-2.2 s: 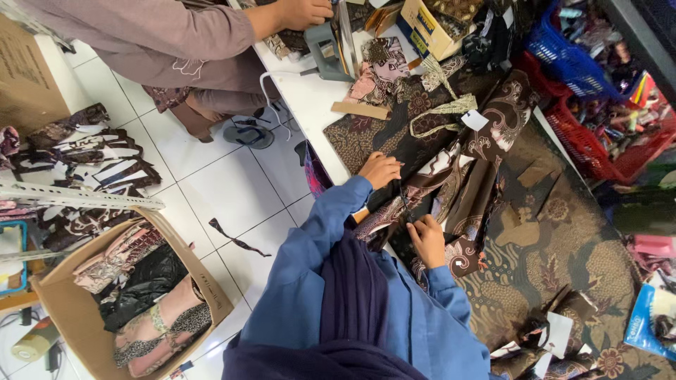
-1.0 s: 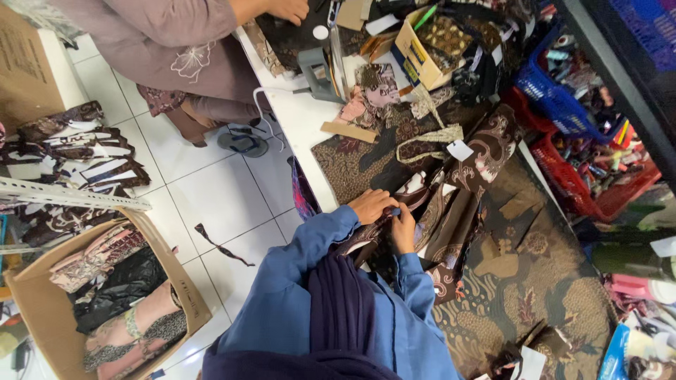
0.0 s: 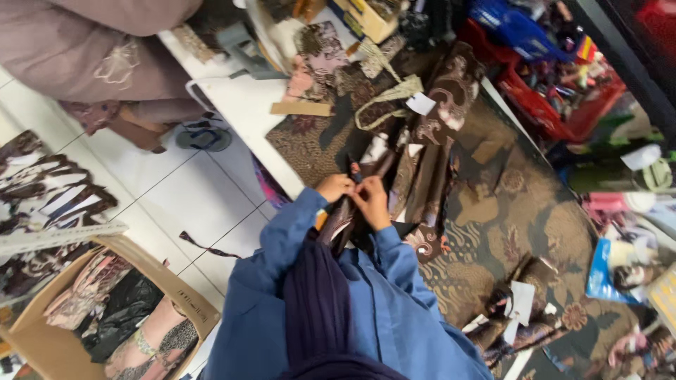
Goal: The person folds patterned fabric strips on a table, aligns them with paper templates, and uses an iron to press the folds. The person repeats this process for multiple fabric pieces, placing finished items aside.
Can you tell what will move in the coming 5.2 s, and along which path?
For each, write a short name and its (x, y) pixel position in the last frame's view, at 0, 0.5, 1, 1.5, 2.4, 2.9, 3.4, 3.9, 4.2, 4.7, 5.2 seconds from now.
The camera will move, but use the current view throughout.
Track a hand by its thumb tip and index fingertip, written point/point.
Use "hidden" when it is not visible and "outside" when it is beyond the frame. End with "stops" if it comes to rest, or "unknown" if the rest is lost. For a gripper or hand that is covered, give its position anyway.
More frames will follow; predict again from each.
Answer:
brown batik fabric bundle with dark tie: (359, 188) (352, 174) (361, 145) (368, 160) stops
batik fabric bundle with blue tie: (518, 325) (518, 325) (518, 325) (518, 325) (549, 338) (523, 281) (385, 178) (369, 148) (363, 158) (394, 163) (394, 163)
long brown leaf-print fabric strip: (531, 283) (531, 283) (531, 283) (531, 283) (589, 317) (617, 260) (461, 141) (343, 112) (348, 119) (356, 146) (260, 227)
white-backed floral fabric piece: (425, 243) (425, 243) (425, 243) (446, 263) (438, 274) (372, 247) (345, 221) (378, 206) (373, 227) (365, 244) (290, 274)
left hand: (354, 188)/(355, 188) (342, 168)/(341, 162) (363, 186)/(360, 147) (425, 263)/(426, 238) (416, 272)/(415, 261) (352, 236)/(361, 226) (329, 200)/(338, 180) (348, 182)/(344, 169) (352, 204)/(347, 187) (354, 227)/(349, 196) (293, 247)/(302, 248)
right hand: (352, 194)/(361, 192) (344, 186)/(352, 185) (406, 218)/(417, 210) (478, 298)/(482, 296) (488, 334)/(536, 339) (509, 309)/(542, 289) (411, 216)/(420, 176) (360, 196)/(384, 170) (393, 155)/(407, 136) (408, 183)/(408, 172) (318, 270)/(317, 239)

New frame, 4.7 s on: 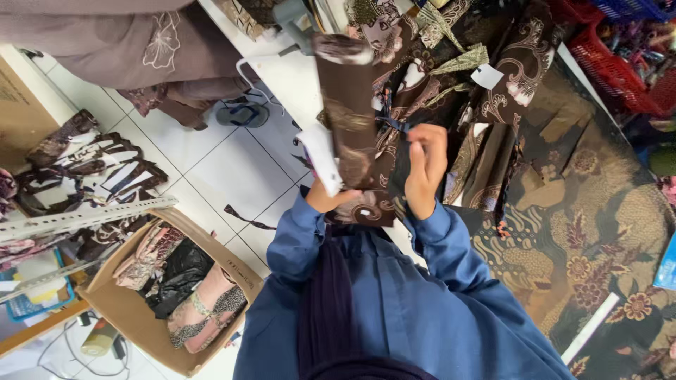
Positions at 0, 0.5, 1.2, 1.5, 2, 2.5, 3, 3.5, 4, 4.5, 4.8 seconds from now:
long brown leaf-print fabric strip: (349, 111) (297, 183) (199, 275) (142, 286) hidden hidden hidden hidden hidden hidden hidden
white-backed floral fabric piece: (361, 209) (316, 232) (295, 298) (279, 310) (228, 254) (371, 202) (587, 313) (611, 298) stops
white-backed rectangular fabric piece: hidden hidden hidden hidden hidden hidden (576, 307) (591, 281) stops
long white paper strip: (589, 329) (589, 329) (589, 329) (589, 329) (589, 329) (589, 329) (589, 329) (589, 329) (665, 340) (464, 84) (433, 86)
left hand: (358, 193)/(353, 163) (305, 215)/(315, 215) (269, 309)/(277, 302) (249, 320)/(254, 309) (207, 269)/(207, 264) (365, 212)/(359, 202) (547, 309)/(537, 298) (578, 265)/(568, 248) (595, 313)/(595, 305) (438, 123)/(438, 104) (418, 116)/(411, 94)
right hand: (403, 147)/(403, 135) (327, 236)/(326, 206) (209, 273)/(193, 265) (178, 294)/(159, 292) (295, 228)/(296, 221) (404, 239)/(398, 217) (626, 341)/(634, 337) (600, 318)/(632, 308) (647, 358)/(641, 362) (569, 268)/(565, 261) (525, 173)/(523, 163)

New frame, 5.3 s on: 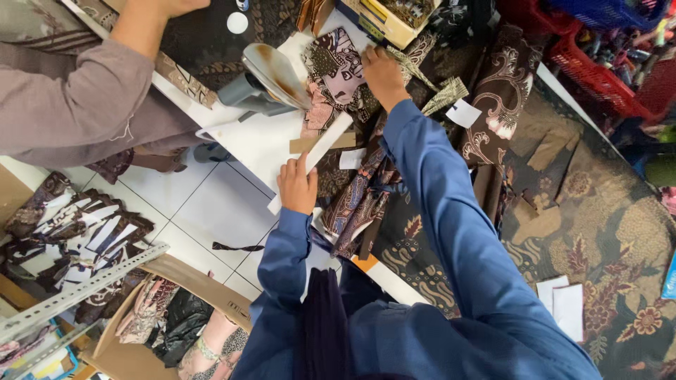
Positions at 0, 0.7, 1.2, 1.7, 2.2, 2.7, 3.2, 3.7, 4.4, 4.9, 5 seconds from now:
white-backed floral fabric piece: (568, 312) (568, 312) (568, 312) (591, 333) (608, 327) (617, 329) (606, 325) (603, 329) (613, 333) stops
white-backed rectangular fabric piece: (547, 296) (547, 296) (547, 296) (577, 316) (652, 329) stops
long white paper strip: (314, 158) (366, 142) (413, 183) (413, 183) hidden hidden hidden hidden hidden hidden hidden
orange cardboard template strip: hidden (488, 117) (624, 331) (613, 355) outside (619, 326) (605, 326) (611, 327) (616, 326) stops
left hand: (315, 170)/(307, 152) (334, 158)/(330, 141) (541, 298)/(552, 288) (562, 293)/(574, 273) (583, 353)/(597, 330) (579, 342)/(599, 321) (581, 343)/(597, 322) (588, 346)/(603, 325) (603, 326)/(613, 321) (605, 318)/(613, 319) (610, 319)/(619, 317)
right hand: (370, 66)/(365, 51) (519, 169)/(520, 167) (588, 343)/(598, 355) (575, 348)/(558, 353) outside (609, 345)/(633, 338) (599, 335)/(613, 324) (646, 347)/(653, 343) (624, 337)/(633, 343) (622, 337)/(638, 340) (623, 337)/(639, 340)

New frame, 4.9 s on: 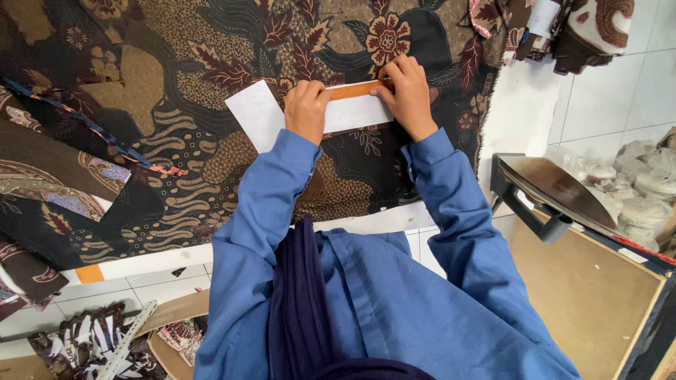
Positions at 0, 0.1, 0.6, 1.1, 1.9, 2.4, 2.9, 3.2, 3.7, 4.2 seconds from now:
left hand: (323, 99)/(329, 92) (325, 96)/(326, 86) (323, 98)/(323, 83) (326, 94)/(328, 87) (326, 93)/(337, 78) (334, 88)/(337, 85) (336, 113)/(341, 103) (332, 115)/(333, 110) (327, 116)/(335, 97) (322, 114)/(324, 93)
right hand: (370, 92)/(384, 78) (369, 92)/(384, 78) (368, 91)/(380, 75) (375, 92)/(379, 86) (377, 88)/(380, 80) (375, 84)/(377, 78) (387, 105)/(377, 95) (382, 103)/(374, 94) (378, 109)/(372, 89) (372, 116)/(374, 89)

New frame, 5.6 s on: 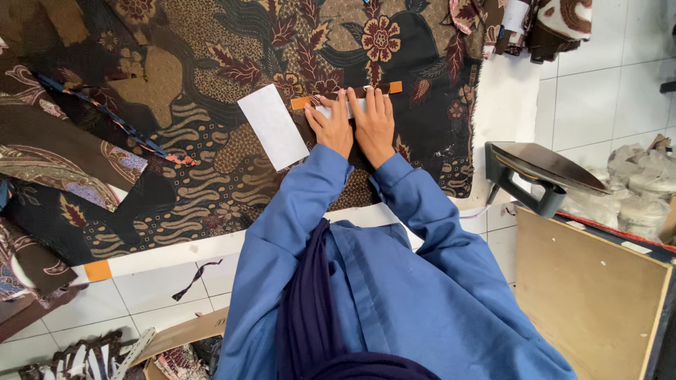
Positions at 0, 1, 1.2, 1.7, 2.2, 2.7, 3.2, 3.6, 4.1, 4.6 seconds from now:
white-backed floral fabric piece: (349, 102) (338, 130) (337, 130) (338, 123) (338, 110) (335, 106) (339, 107) (338, 110) (351, 110) (343, 105)
orange cardboard template strip: (346, 95) (336, 121) (335, 123) (335, 119) (337, 106) (335, 102) (338, 105) (334, 109) (340, 109) (206, 140)
left hand: (339, 116)/(337, 88) (317, 121)/(315, 113) (312, 126)/(311, 120) (309, 133)/(312, 127) (323, 133)/(317, 109) (340, 132)/(340, 102) (339, 134)/(341, 104) (340, 134)/(333, 106) (347, 137)/(337, 107) (348, 135)/(338, 103)
right hand: (359, 111)/(353, 86) (366, 116)/(361, 106) (370, 118)/(365, 115) (368, 123)/(360, 115) (361, 121)/(349, 100) (350, 125)/(354, 100) (379, 106)/(372, 90) (370, 113)/(367, 94) (292, 111)/(291, 106) (191, 166)/(174, 152)

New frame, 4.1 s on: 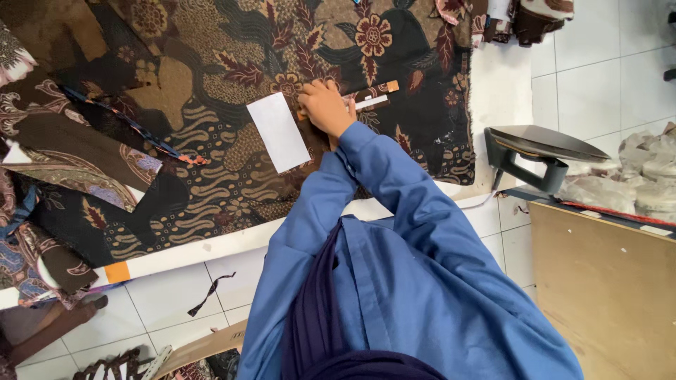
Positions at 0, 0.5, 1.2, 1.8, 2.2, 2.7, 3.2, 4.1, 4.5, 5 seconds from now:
orange cardboard template strip: (349, 99) (228, 134) (235, 137) stops
clothes iron with dark grey handle: (540, 157) (540, 157) (536, 131) (397, 115) (392, 99) (390, 87) (393, 84) (416, 96) (431, 88) (431, 88)
right hand: (303, 106)/(302, 101) (215, 160)/(200, 147) (523, 146)/(539, 140) (385, 112)/(408, 108) (379, 94)/(403, 90) (376, 82)/(398, 77) (382, 75)/(406, 68) (410, 77)/(431, 68) (371, 92)/(371, 90) (375, 91)/(375, 90)

